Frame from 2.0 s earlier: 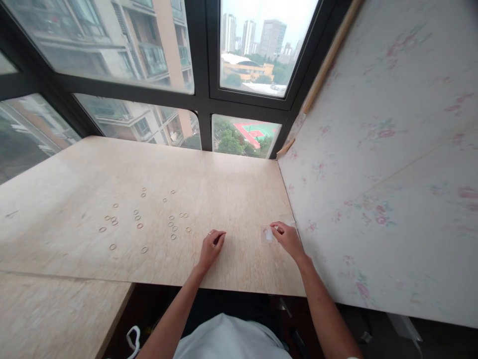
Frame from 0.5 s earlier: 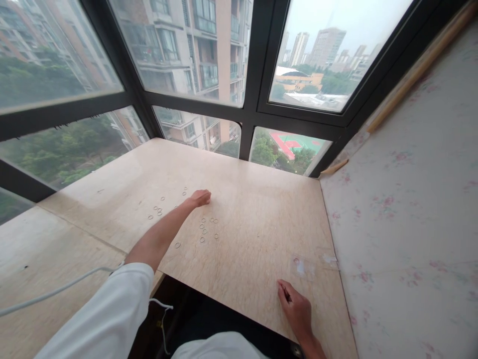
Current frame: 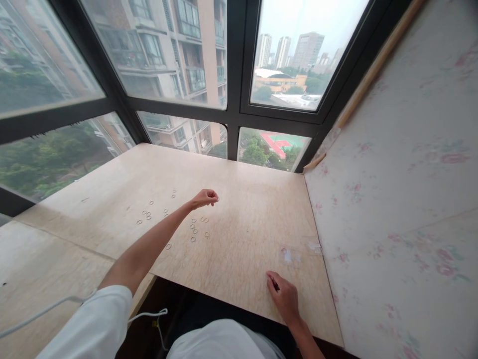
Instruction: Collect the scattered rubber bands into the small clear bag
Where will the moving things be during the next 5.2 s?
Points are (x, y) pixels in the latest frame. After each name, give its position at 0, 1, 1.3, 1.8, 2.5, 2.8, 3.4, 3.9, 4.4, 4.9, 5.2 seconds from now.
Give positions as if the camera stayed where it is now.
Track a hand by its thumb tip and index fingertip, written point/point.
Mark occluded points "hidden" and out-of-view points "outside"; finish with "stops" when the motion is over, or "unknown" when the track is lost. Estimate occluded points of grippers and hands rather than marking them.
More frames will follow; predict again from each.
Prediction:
pink rubber band: (217, 202) (287, 244) hidden hidden hidden hidden hidden hidden hidden hidden hidden
dark rubber band: (173, 196) (173, 196) (173, 196) (173, 196) (173, 196) (175, 201) (182, 209) (227, 228) (265, 250) (296, 252) hidden
left hand: (217, 201)/(216, 202) (284, 243)/(285, 245) (264, 239)/(266, 239) (220, 263)/(226, 261) (215, 259)/(220, 256) (215, 260)/(220, 257) (215, 260)/(220, 257) (217, 260)/(222, 258) (218, 259)/(222, 258) stops
right hand: (270, 278)/(266, 275) (272, 276)/(267, 272) (272, 274)/(267, 271) (236, 240)/(233, 242) (171, 200)/(170, 195) (173, 205)/(178, 203) (179, 208)/(180, 208) (225, 225)/(228, 230) (264, 252)/(265, 250) (294, 252)/(294, 251) (296, 253)/(296, 248)

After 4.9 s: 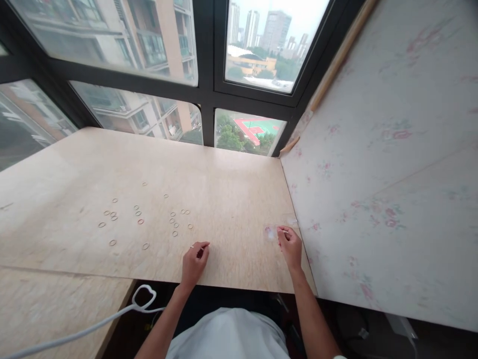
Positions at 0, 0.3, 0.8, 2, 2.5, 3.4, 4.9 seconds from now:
red rubber band: (140, 221) (140, 221) (140, 221) (161, 217) (249, 219) (269, 229) hidden
tan rubber band: (190, 226) (190, 226) (190, 226) (190, 226) (190, 226) (190, 226) (200, 226)
left hand: (207, 247)/(209, 245) (207, 247)/(209, 245) (178, 236)/(179, 233) (162, 215)/(162, 214) (248, 220)/(248, 217) (233, 226)/(231, 232) (220, 255)/(213, 265)
right hand: (278, 229)/(277, 229) (279, 230)/(278, 226) (254, 260)/(254, 267) (253, 258)/(256, 271) (256, 253)/(257, 269) (257, 252)/(257, 268) (200, 227)/(202, 228)

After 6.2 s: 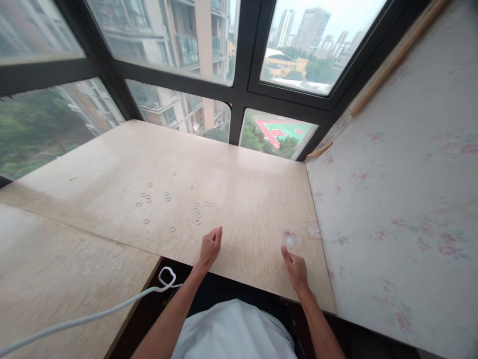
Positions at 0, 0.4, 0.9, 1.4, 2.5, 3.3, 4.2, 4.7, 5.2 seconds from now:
yellowish rubber band: (206, 203) (206, 203) (206, 205) (210, 207) (285, 226) hidden hidden hidden hidden
brown rubber band: (210, 203) (210, 203) (210, 203) (210, 203) (210, 203) (210, 203) (218, 206) (259, 219) (300, 232)
left hand: (220, 229)/(214, 241) (201, 206)/(200, 204) (205, 205)/(206, 207) (209, 207)/(209, 207) (284, 226)/(281, 225) (243, 240)/(238, 248) stops
right hand: (282, 249)/(289, 267) (281, 253)/(285, 268) (279, 253)/(283, 268) (280, 253)/(284, 268) (278, 250)/(280, 261) (235, 216)/(237, 219) (219, 208)/(220, 208) (258, 219)/(260, 219) (302, 231)/(302, 233)

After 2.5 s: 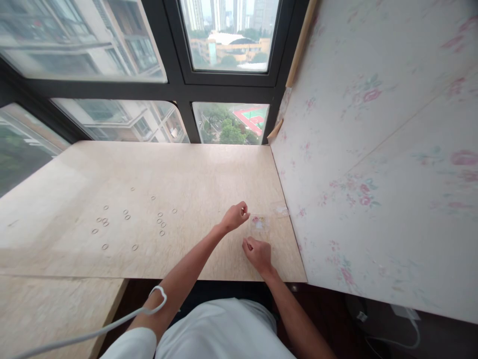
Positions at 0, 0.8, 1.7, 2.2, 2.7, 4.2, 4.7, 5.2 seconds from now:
brown rubber band: (174, 210) (174, 210) (180, 212) (218, 215) (264, 216) hidden hidden hidden
left hand: (248, 214)/(245, 215) (209, 239)/(207, 249) (209, 241)/(209, 249) (208, 241)/(206, 250) (208, 240)/(205, 250) (87, 228)/(90, 224) (97, 221)/(99, 222) (96, 225)/(94, 228)
right hand: (246, 240)/(250, 250) (194, 218)/(198, 220) (180, 213)/(183, 214) (217, 216)/(222, 215) (265, 215)/(267, 217) (236, 247)/(240, 245) stops

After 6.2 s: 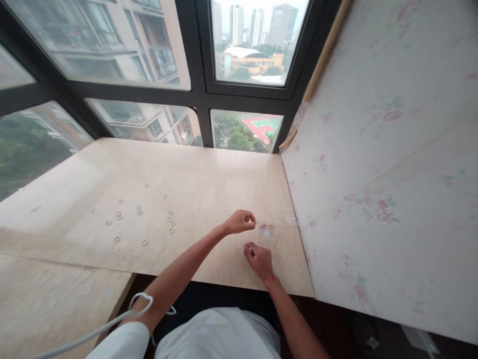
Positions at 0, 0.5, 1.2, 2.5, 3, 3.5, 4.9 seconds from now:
orange-brown rubber band: (255, 223) (271, 227) (269, 223) hidden hidden hidden hidden
yellow rubber band: (146, 185) (146, 185) (146, 185) (146, 185) (152, 190) (171, 192) (186, 208)
left hand: (254, 225)/(254, 225) (269, 227)/(269, 226) (268, 225)/(267, 223) (203, 245)/(197, 255) (205, 248)/(201, 256) (203, 245)/(199, 254) (203, 240)/(201, 250)
right hand: (247, 245)/(247, 251) (249, 244)/(247, 249) (249, 244)/(247, 249) (146, 193)/(148, 187) (151, 194)/(155, 191) (167, 191)/(170, 192) (181, 208)/(183, 209)

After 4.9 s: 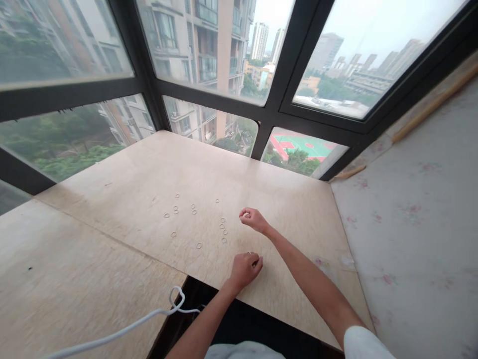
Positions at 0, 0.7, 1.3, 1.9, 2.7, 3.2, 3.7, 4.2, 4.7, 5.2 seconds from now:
yellow rubber band: (240, 217) (332, 265) (328, 264) stops
dark green rubber band: (224, 240) (224, 240) (224, 240) (224, 240) (233, 249) (313, 263) (321, 267) (321, 265) hidden hidden
left hand: (259, 258)/(255, 268) (262, 256)/(254, 266) (261, 259)/(254, 269) (222, 245)/(220, 238) (230, 247)/(229, 248) (309, 261)/(309, 262) (320, 268)/(321, 269) (321, 267)/(322, 268) (292, 257)/(293, 258) (278, 282)/(281, 285)
right hand: (241, 218)/(240, 219) (343, 267)/(340, 267) (328, 291)/(322, 286) (320, 293)/(315, 287) (320, 292)/(314, 288) (322, 291)/(314, 286) (324, 291)/(316, 286) (325, 291)/(316, 286) (324, 290)/(317, 287) (249, 240)/(245, 234)

